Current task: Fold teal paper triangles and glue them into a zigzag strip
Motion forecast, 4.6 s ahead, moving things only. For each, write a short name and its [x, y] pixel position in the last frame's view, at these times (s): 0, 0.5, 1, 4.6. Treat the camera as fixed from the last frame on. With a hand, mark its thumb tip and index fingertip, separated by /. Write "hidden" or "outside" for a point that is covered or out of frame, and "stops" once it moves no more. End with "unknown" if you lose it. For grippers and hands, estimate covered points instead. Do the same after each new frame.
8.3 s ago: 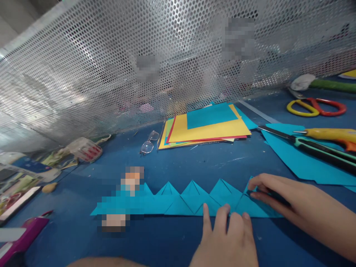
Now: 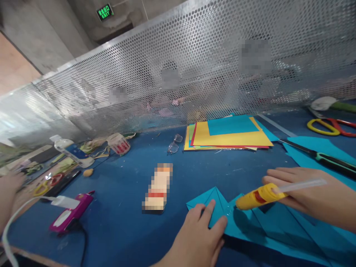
teal paper zigzag strip: [274, 225] [279, 225] [280, 231] [311, 239]
left hand: [223, 240]/[224, 219] [222, 237]/[224, 219] [220, 234]/[223, 218] [190, 221]/[219, 215]

